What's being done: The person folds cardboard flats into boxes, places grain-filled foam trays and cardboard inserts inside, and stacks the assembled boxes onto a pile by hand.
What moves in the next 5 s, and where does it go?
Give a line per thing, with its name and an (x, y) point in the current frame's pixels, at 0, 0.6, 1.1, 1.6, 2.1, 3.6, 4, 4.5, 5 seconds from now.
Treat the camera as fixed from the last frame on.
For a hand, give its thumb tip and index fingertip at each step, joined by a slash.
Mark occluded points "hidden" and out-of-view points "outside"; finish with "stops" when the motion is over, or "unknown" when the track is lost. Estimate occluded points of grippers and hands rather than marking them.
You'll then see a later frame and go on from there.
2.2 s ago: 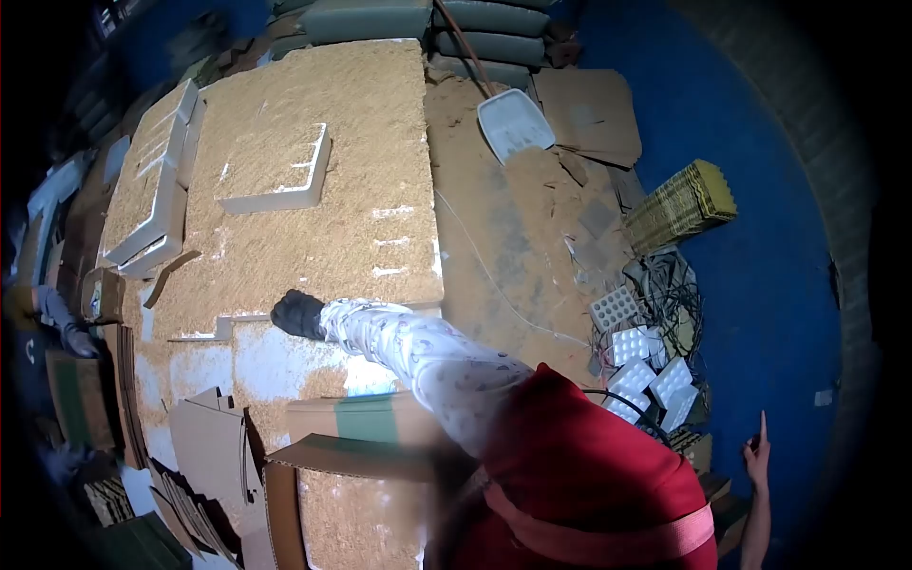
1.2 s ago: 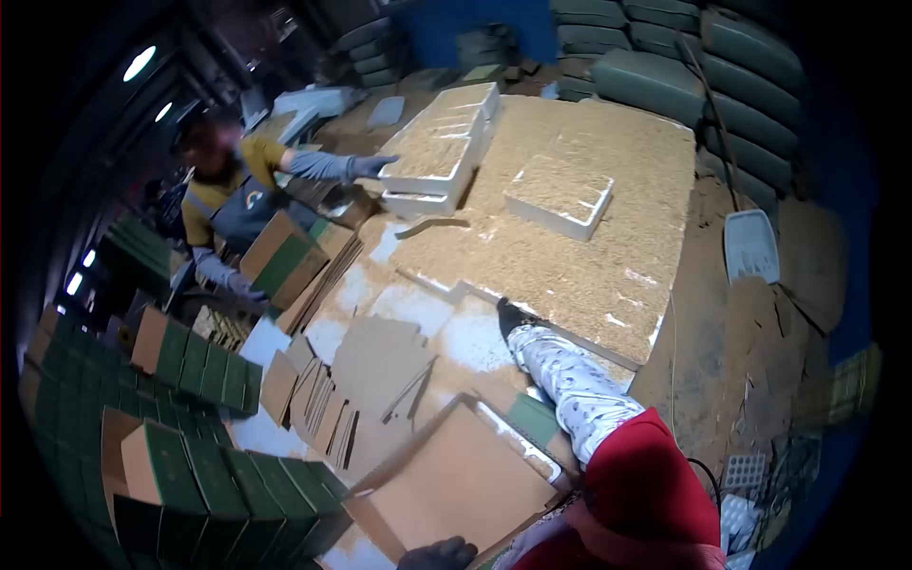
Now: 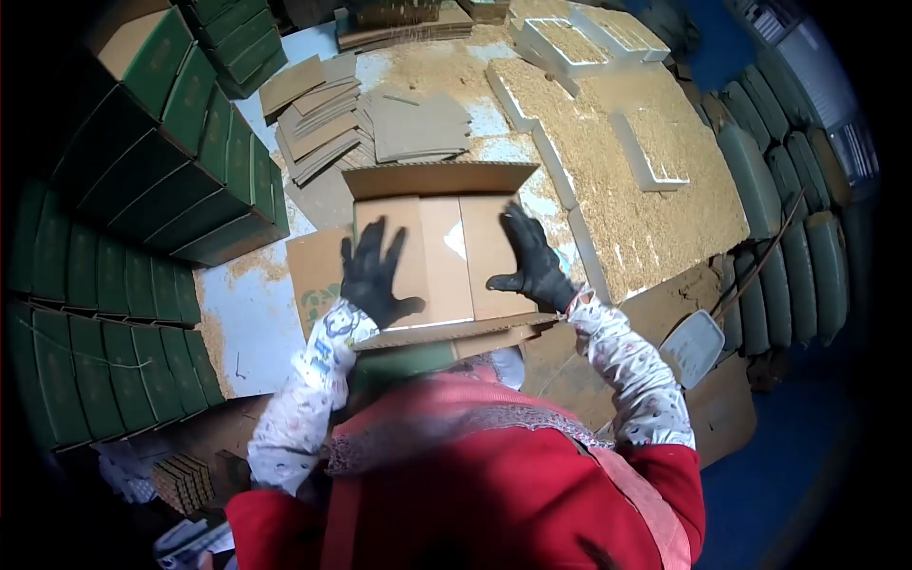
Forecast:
green and brown cardboard box: (445, 259) (390, 79) (118, 9) (94, 51) stops
green and brown cardboard box: (356, 335) (356, 335) (356, 335) (356, 335) (342, 348) (343, 317) (308, 275) (405, 254) (408, 248)
left hand: (408, 302)/(388, 237) (109, 225)/(114, 191) (55, 157)/(68, 158) (83, 207)/(57, 228) (301, 329)/(276, 308) (288, 327)/(247, 268) (255, 305)/(260, 281) (295, 252)/(297, 228) (303, 245)/(304, 224)
right hand: (498, 274)/(518, 211) (474, 121)/(458, 117) unknown

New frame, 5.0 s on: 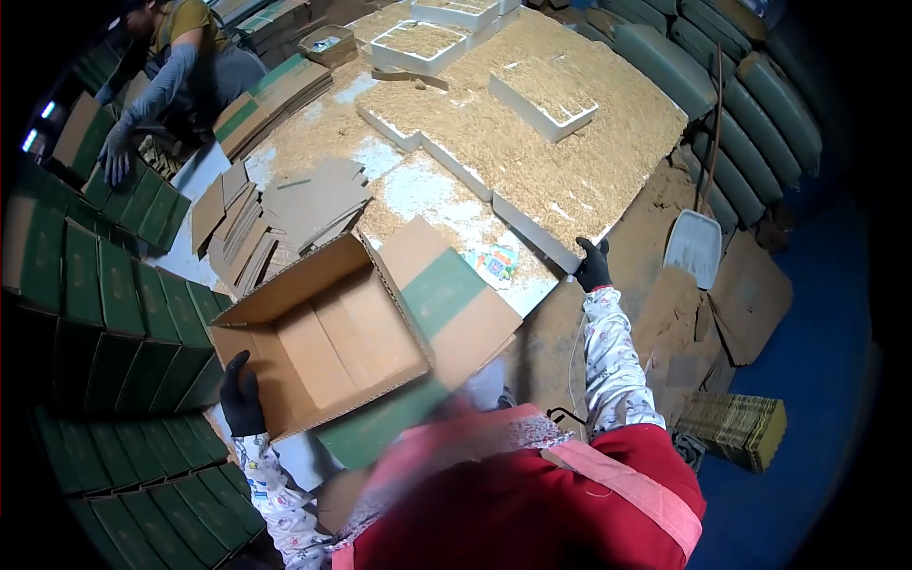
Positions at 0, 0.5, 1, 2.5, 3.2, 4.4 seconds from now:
green and brown cardboard box: (325, 339) (353, 328) (402, 362) (374, 291) (349, 309) hidden
grain-filled foam tray: (559, 207) (373, 172) (320, 304) (386, 288) hidden hidden
brown cardboard insert sheet: hidden hidden hidden (257, 260) (353, 307) hidden
small colorful printed card: hidden hidden hidden (482, 261) (381, 285) hidden
left hand: (249, 373)/(243, 354) (244, 341)/(241, 317) (231, 323)/(250, 293) (257, 294)/(248, 286) (343, 396)/(346, 357) unknown
right hand: (578, 253)/(597, 233) (498, 266)/(498, 210) (419, 334)/(379, 280) (487, 281)/(490, 266) (423, 296)/(411, 291) (56, 104)/(59, 110)

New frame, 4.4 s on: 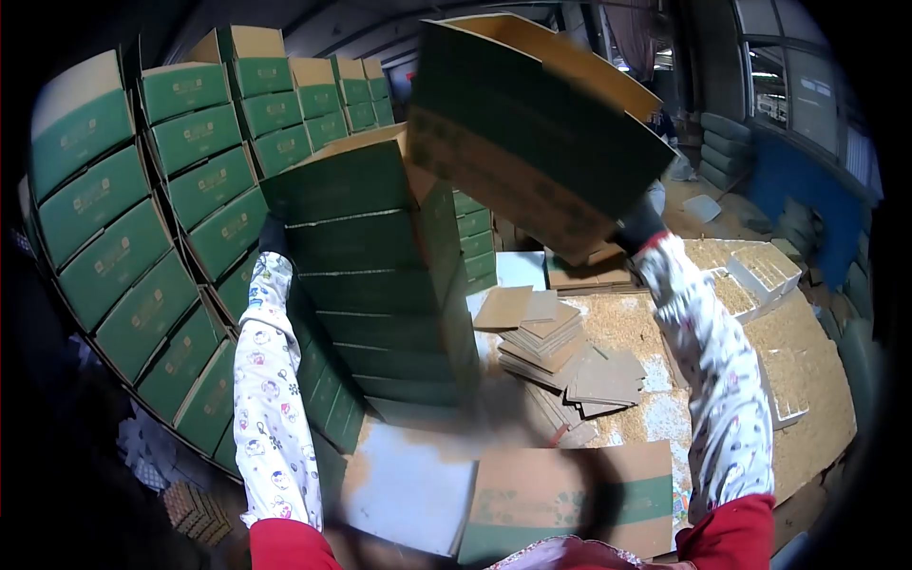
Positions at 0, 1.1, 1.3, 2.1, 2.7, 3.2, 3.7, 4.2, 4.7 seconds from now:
green and brown cardboard box: (534, 135) (344, 152) stops
green and brown cardboard box: (570, 502) (595, 499) (614, 490) (680, 479) (648, 489) (605, 471) (649, 453) (651, 442) (652, 440)
grain-filled foam tray: (725, 413) (725, 413) (725, 413) (725, 413) (725, 413) (725, 413) (725, 413) (726, 412) (736, 379)
left hand: (281, 209)/(272, 207) (506, 505)/(509, 489) (518, 494)/(512, 480) (636, 554)/(635, 520) (611, 530)/(635, 482) (535, 459)/(527, 424) (567, 439)/(580, 421) (577, 431)/(581, 424) (592, 428)/(594, 410)
right hand: (583, 162)/(563, 160) (677, 485)/(691, 474) (698, 468)/(702, 467) (708, 431)/(692, 395) (633, 456)/(636, 449) (649, 488)/(646, 477) (663, 508)/(653, 494) (718, 439)/(728, 439) (746, 433)/(762, 413)

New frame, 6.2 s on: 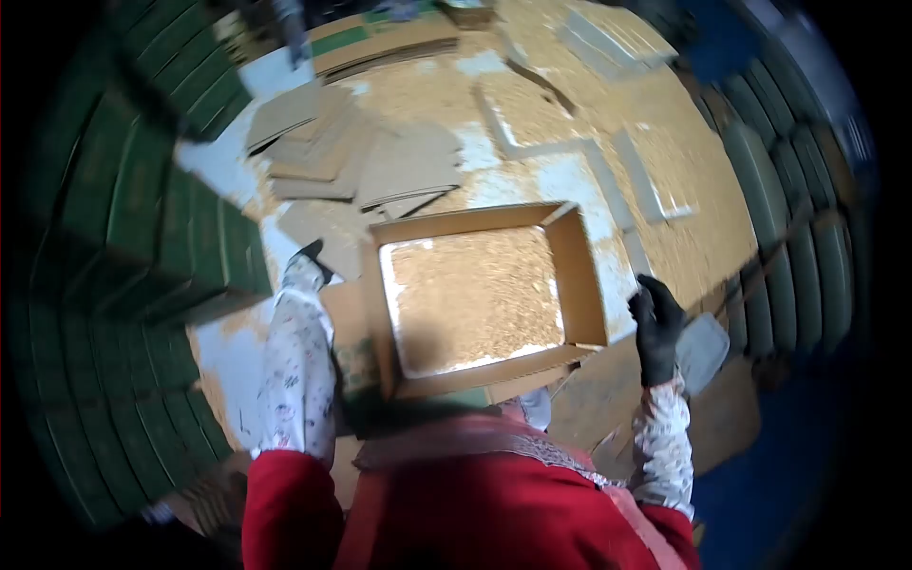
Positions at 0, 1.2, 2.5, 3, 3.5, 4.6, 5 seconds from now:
green and brown cardboard box: (363, 363) (363, 363) (363, 363) (363, 363) (363, 363) (363, 363) (469, 305)
brown cardboard insert sheet: (321, 232) (556, 301) (518, 327) (447, 305) hidden hidden hidden
small colorful printed card: hidden (583, 309) (537, 294) (483, 284) hidden hidden hidden
left hand: (295, 235)/(281, 234) (492, 374)/(503, 341) (393, 369)/(413, 307) (409, 353)/(382, 321) unknown
right hand: (640, 292)/(638, 278) (585, 306)/(585, 287) (593, 320)/(583, 289) (561, 277)/(544, 270) (354, 1)/outside (445, 257)/(450, 238) (587, 265)/(585, 261)

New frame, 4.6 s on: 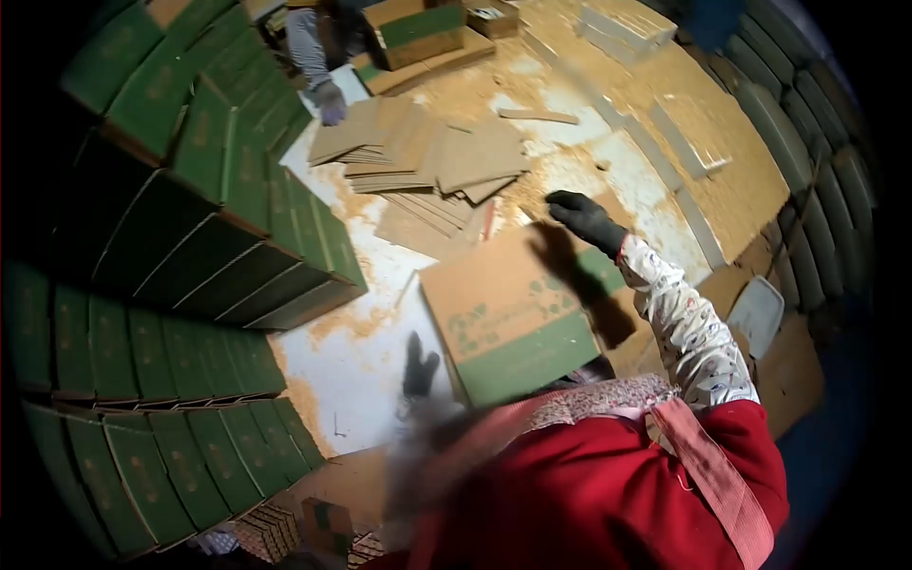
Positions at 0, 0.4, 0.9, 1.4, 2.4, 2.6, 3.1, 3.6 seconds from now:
green and brown cardboard box: (520, 311) (576, 272) (637, 275) (655, 232) (573, 250) (631, 222) (607, 220) (605, 213)
grain-filled foam tray: (691, 135) (691, 135) (691, 135) (691, 135) (691, 135) (691, 135) (698, 131) (687, 114)
left hand: (420, 345)/(407, 326) (486, 332)/(462, 320) (692, 282)/(695, 250) (646, 322)/(616, 303) (517, 309)/(493, 281) (625, 337)/(616, 330) (541, 248)/(528, 226) (534, 248)/(526, 220)
right hand: (549, 210)/(546, 199) (655, 214)/(653, 214) (716, 303)/(660, 276) (680, 160)/(660, 123) (642, 263)/(623, 246) (669, 279)/(650, 273) (708, 151)/(705, 155) (717, 130)/(712, 132)

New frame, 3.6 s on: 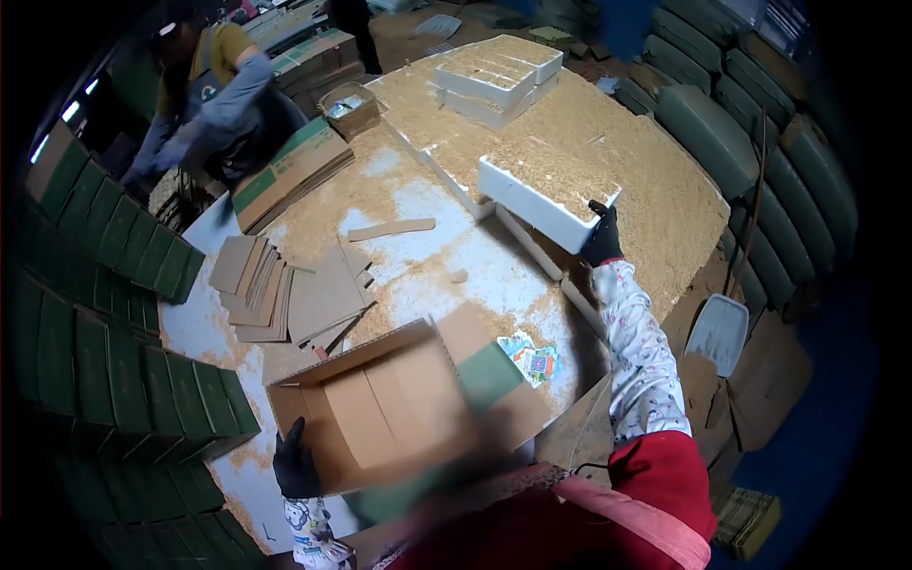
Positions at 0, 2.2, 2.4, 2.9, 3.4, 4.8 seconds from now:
green and brown cardboard box: (378, 406) (409, 409) (409, 409) (409, 409) (383, 407) hidden
grain-filled foam tray: (549, 192) (406, 405) (406, 405) hidden hidden hidden
brown cardboard insert sheet: hidden (201, 374) (302, 360) (403, 399) (384, 419) hidden
small colorful printed card: hidden (526, 355) (525, 357) (529, 356) (420, 399) hidden
left hand: (308, 448)/(299, 424) (172, 367)/(154, 354) (288, 416)/(281, 393) (474, 415)/(467, 399) (352, 481)/(355, 440) unknown
right hand: (592, 204)/(590, 203) (536, 376)/(536, 364) (535, 373)/(536, 354) (537, 368)/(537, 364) (451, 411)/(436, 407) unknown

